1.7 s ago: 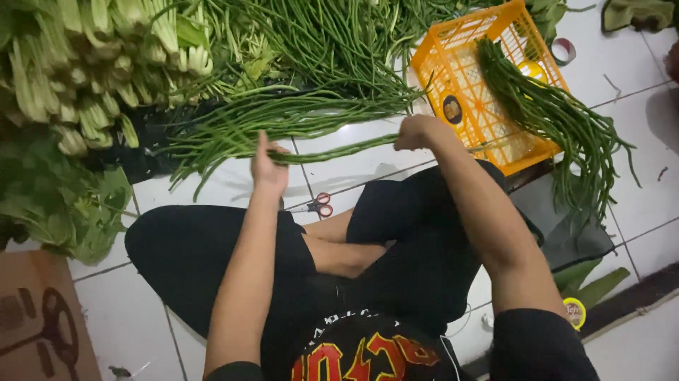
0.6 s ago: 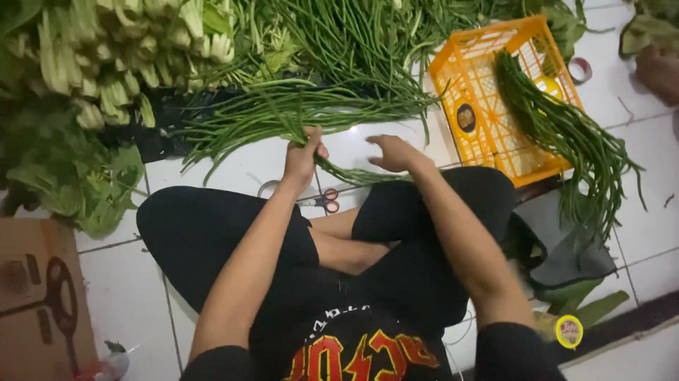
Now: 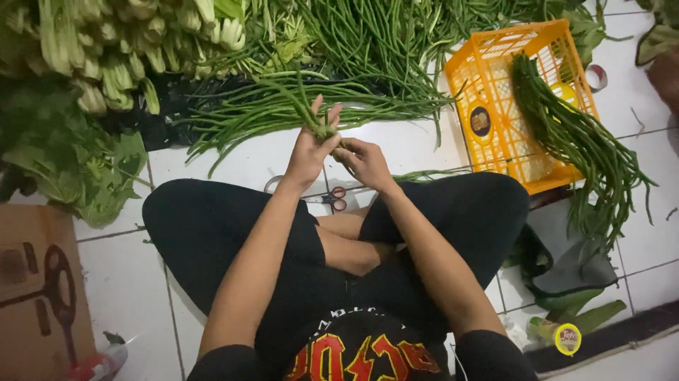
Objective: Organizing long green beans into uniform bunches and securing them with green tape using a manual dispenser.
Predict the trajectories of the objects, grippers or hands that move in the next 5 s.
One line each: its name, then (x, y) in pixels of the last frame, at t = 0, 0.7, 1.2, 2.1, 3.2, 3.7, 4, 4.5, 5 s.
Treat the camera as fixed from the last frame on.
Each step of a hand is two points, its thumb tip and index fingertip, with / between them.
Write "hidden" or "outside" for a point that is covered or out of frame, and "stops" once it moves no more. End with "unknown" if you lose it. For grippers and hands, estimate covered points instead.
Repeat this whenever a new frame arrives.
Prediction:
small bunch of long green beans: (339, 152) (347, 140) (345, 138) (336, 141) (334, 153) stops
left hand: (339, 136)/(319, 97) (308, 113)/(306, 92) (310, 115)/(310, 105) (291, 109)/(301, 108) (292, 113)/(302, 125) (291, 110)/(302, 117) (297, 109)/(308, 115) (313, 118)/(326, 126) (314, 116)/(312, 123)
right hand: (336, 153)/(334, 145) (344, 145)/(342, 138) (343, 145)/(341, 136) (340, 149)/(338, 140) (322, 164)/(327, 140) (330, 157)/(340, 149) (327, 154)/(336, 145) (323, 125)/(333, 117) (327, 135)/(338, 125)

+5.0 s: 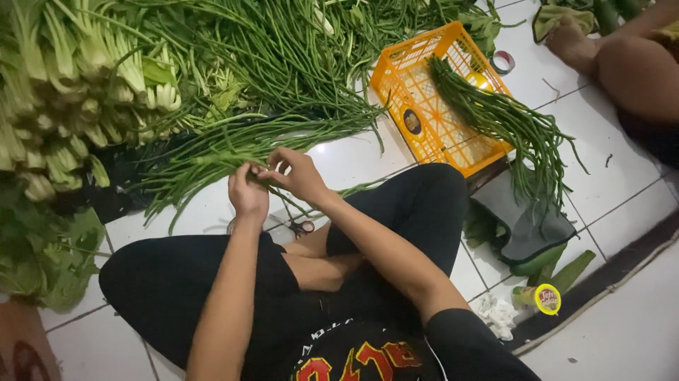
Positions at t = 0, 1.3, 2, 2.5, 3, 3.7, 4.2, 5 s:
small bunch of long green beans: (274, 189) (288, 195) (274, 198) (270, 196) stops
left hand: (245, 161)/(246, 168) (237, 165)/(247, 162) (254, 168)/(258, 164) (245, 165)/(254, 157) (255, 168)/(263, 163) (246, 165)/(259, 170) stops
right hand: (261, 175)/(268, 163) (328, 203)/(320, 186) (242, 163)/(243, 156) (250, 150)/(247, 140) (233, 149)/(230, 139) (230, 156)/(228, 138) (243, 170)/(242, 158) (238, 159)/(232, 140)

